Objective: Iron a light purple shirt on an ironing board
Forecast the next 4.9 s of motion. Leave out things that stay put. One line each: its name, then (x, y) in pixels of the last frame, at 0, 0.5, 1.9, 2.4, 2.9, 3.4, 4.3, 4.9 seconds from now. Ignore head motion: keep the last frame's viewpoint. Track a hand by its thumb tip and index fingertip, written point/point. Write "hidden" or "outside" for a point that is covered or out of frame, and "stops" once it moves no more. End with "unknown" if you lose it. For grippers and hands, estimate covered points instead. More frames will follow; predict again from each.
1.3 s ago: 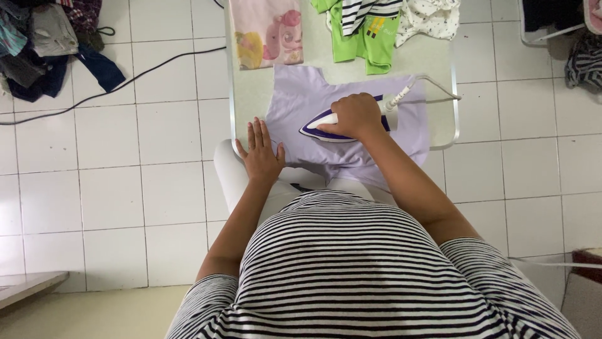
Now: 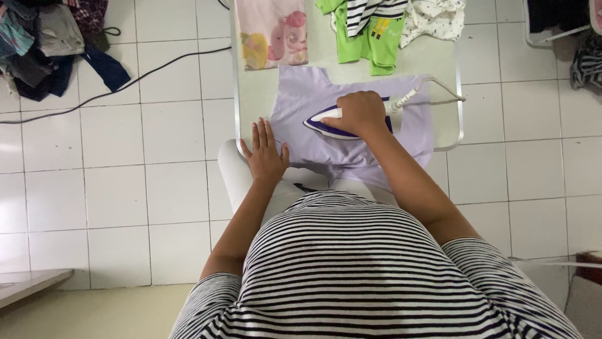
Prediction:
left hand: (285, 145)/(267, 122) (285, 146)/(267, 122) (285, 146)/(268, 122) (296, 133)/(290, 108) (294, 130)/(283, 107) stops

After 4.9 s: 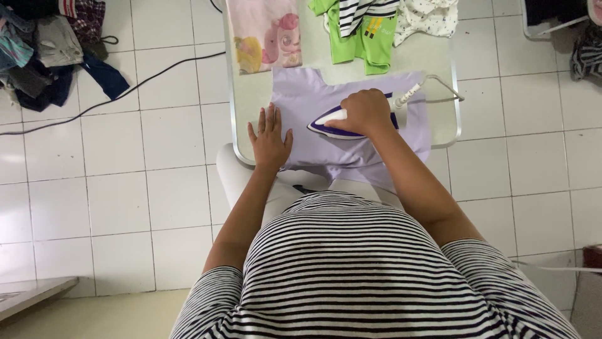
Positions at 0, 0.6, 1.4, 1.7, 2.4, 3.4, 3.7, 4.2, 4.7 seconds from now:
right hand: (326, 124)/(347, 113) (327, 117)/(348, 108) (326, 116)/(349, 108) (327, 125)/(349, 115) (330, 124)/(351, 113) (329, 110)/(353, 105) (329, 121)/(350, 111) (330, 113)/(352, 105) (328, 111)/(352, 106)

